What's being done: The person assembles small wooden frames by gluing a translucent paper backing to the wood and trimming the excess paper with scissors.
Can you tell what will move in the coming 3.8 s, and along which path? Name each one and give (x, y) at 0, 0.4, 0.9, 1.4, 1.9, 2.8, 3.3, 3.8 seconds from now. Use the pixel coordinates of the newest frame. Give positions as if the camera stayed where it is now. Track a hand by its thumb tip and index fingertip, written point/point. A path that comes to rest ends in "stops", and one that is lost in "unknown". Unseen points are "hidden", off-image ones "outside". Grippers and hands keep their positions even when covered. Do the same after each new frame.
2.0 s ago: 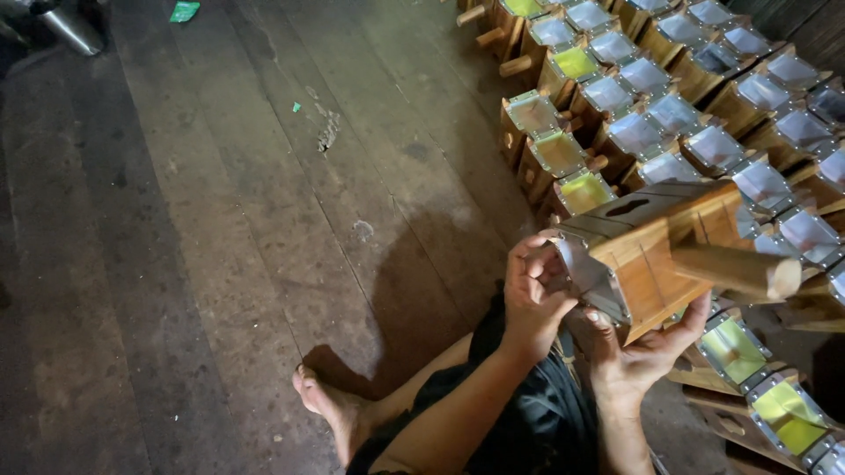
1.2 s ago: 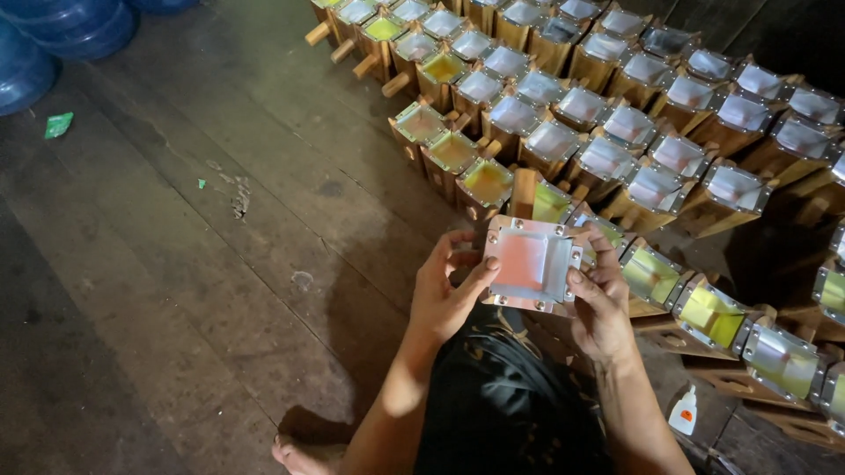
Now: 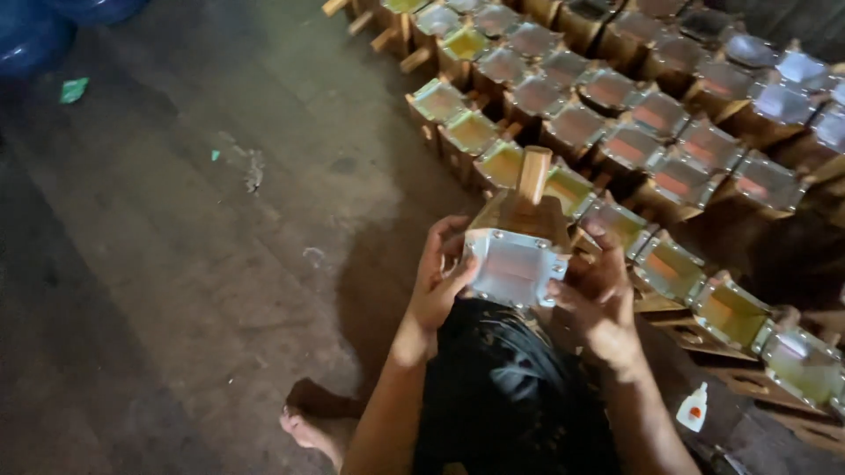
wooden holder with metal-rimmed top and peg handle: (518, 247) (458, 240) (433, 249) (434, 259) (434, 267) (464, 306) (446, 290) (335, 291)
left hand: (477, 260)/(466, 221) (440, 289)/(392, 257) (418, 289)/(378, 263) (389, 278)/(383, 275) (405, 281)/(385, 258) (437, 292)/(450, 268) (464, 341)/(414, 249) (351, 331)/(295, 271)
right hand: (545, 286)/(581, 215) (453, 299)/(502, 259) (427, 309)/(469, 266) (422, 318)/(467, 277) (436, 332)/(472, 297) (456, 279)/(494, 292) (462, 260)/(489, 280) (461, 315)/(462, 305)

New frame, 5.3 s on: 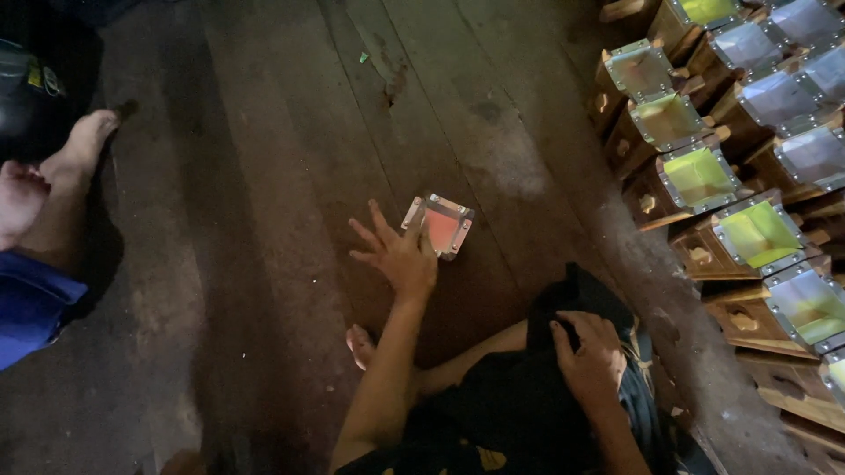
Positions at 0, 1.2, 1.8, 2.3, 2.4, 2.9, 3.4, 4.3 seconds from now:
wooden holder with metal-rimmed top and peg handle: (438, 227) (288, 216) (285, 214) (283, 219) (282, 221) (332, 206) (339, 200) (760, 401)
left hand: (423, 230)/(423, 210) (311, 238)/(295, 214) (316, 239)/(300, 250) (318, 246)/(240, 228) (315, 243)/(241, 224) (356, 234)/(325, 212) (366, 232)/(341, 208) outside/(718, 383)
right hand: (556, 326)/(559, 313) (557, 325)/(559, 312) (556, 325)/(559, 313) (557, 328)/(561, 315) (558, 330)/(560, 319) (559, 325)/(562, 316) (558, 327)/(560, 319) (791, 433)/(768, 410)

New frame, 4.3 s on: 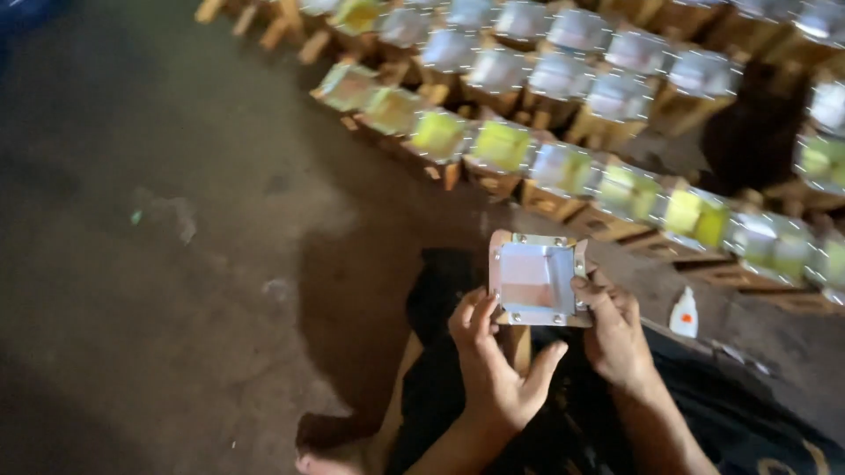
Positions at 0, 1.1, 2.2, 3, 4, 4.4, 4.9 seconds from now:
wooden holder with metal-rimmed top and peg handle: (537, 280) (537, 310) (582, 266) (588, 261) (584, 272) (592, 271) (595, 278)
left hand: (560, 347)/(493, 298) (507, 315)/(486, 275) (559, 291)/(535, 265) (557, 300)/(529, 278) (560, 295)/(533, 275) (577, 299)/(547, 274) (574, 311)/(547, 278)
right hand: (575, 282)/(557, 276) (571, 313)/(568, 276) (700, 322)/(723, 329) (583, 306)/(574, 298) (620, 323)/(664, 302) (642, 305)/(638, 294) (615, 316)/(621, 298)

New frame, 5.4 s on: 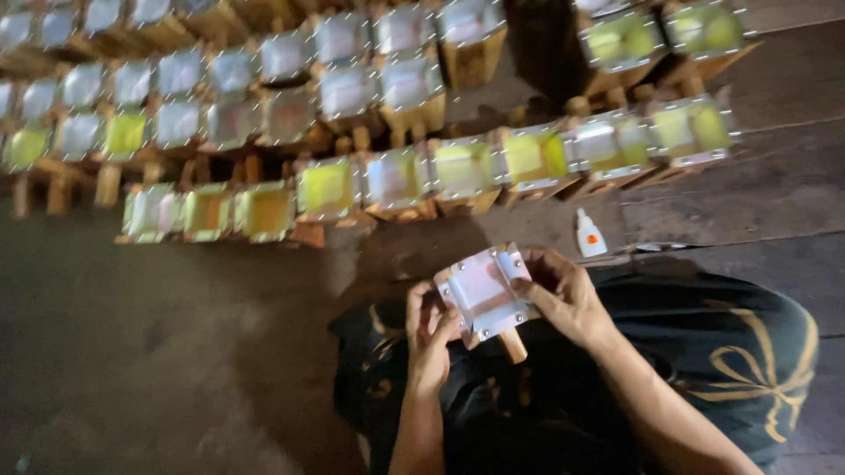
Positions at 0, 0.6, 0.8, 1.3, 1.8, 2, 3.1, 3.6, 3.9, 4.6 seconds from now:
wooden holder with metal-rimmed top and peg handle: (487, 294) (773, 204) (770, 196) (765, 199) (763, 198) stops
wooden holder with metal-rimmed top and peg handle: (473, 36) (473, 36) (473, 36) (473, 36) (473, 36) (473, 36) (473, 36) (460, 25) outside (503, 261)
left hand: (453, 307)/(436, 287) (448, 293)/(442, 285) (450, 291)/(443, 282) (454, 290)/(447, 280) (453, 292)/(445, 284) (457, 293)/(447, 284) (453, 294)/(446, 288) (417, 300)/(437, 302) (436, 296)/(437, 293) (439, 295)/(433, 289)
right hand: (509, 279)/(509, 264) (811, 214)/(809, 202) (796, 213)/(788, 213) (814, 220)/(786, 223) (797, 217)/(780, 222) (798, 212)/(776, 214) (552, 76)/(559, 53) (490, 56)/(478, 49) (499, 43)/(490, 26) (520, 287)/(516, 286)

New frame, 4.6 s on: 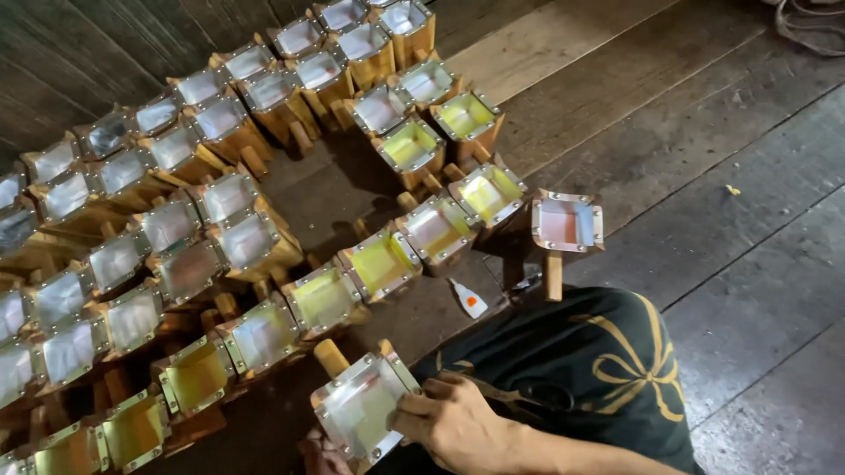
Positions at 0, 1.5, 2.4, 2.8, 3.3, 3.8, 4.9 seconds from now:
wooden holder with metal-rimmed top and peg handle: (366, 408) (415, 449) (423, 459) (413, 459) (363, 411) (340, 408) (334, 412)
small white glue bottle with orange label: (469, 300) (469, 300) (469, 300) (469, 300) (469, 300) (478, 303) (400, 473)
left hand: (353, 438)/(345, 434) outside/(368, 455) outside/(370, 471) outside/(348, 468) (361, 461)/(321, 464) (362, 462)/outside (364, 463)/(326, 474)
right hand: (391, 426)/(394, 420) (434, 437)/(423, 408) (454, 463)/(447, 417) (449, 430)/(442, 402) (493, 323)/(499, 299) (481, 313)/(482, 288) (411, 474)/(397, 453)

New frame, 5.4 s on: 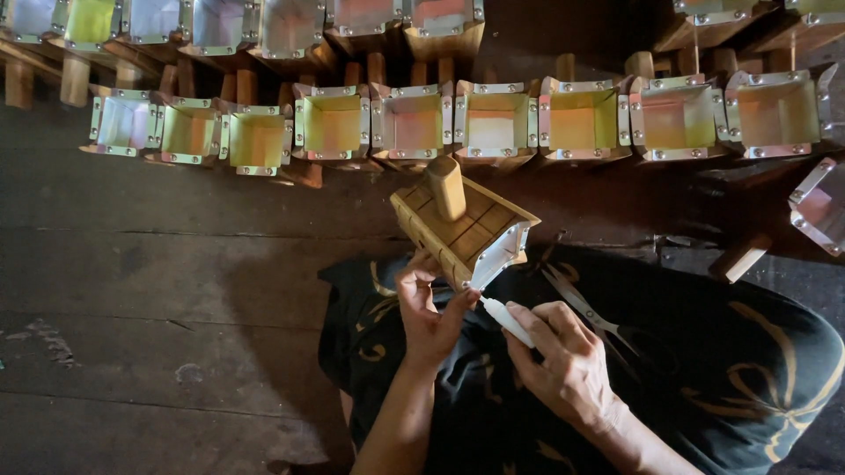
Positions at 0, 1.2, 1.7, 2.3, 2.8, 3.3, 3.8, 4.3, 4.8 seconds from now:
wooden holder with metal-rimmed top and peg handle: (466, 231) (472, 233) (483, 239) (489, 239) (490, 239) (496, 272) (489, 268) (494, 285) (491, 283)
small white glue bottle with orange label: (508, 322) (525, 319) (570, 303) (565, 300) (562, 302) (614, 258) (588, 239) (596, 239) (596, 239)
left hand: (475, 295)/(433, 276) (474, 296)/(436, 284) (481, 304)/(444, 286) (488, 306)/(453, 288) (489, 305)/(453, 287) (461, 285)/(425, 273) (453, 280)/(422, 267) (462, 285)/(427, 267) (465, 284)/(427, 268)
right hand: (510, 323)/(511, 305) (527, 326)/(531, 304) (565, 311)/(573, 288) (562, 308)/(567, 283) (563, 305)/(564, 286) (604, 266)/(610, 257) (585, 254)/(604, 226) (526, 289)/(531, 251) (523, 286)/(530, 251)

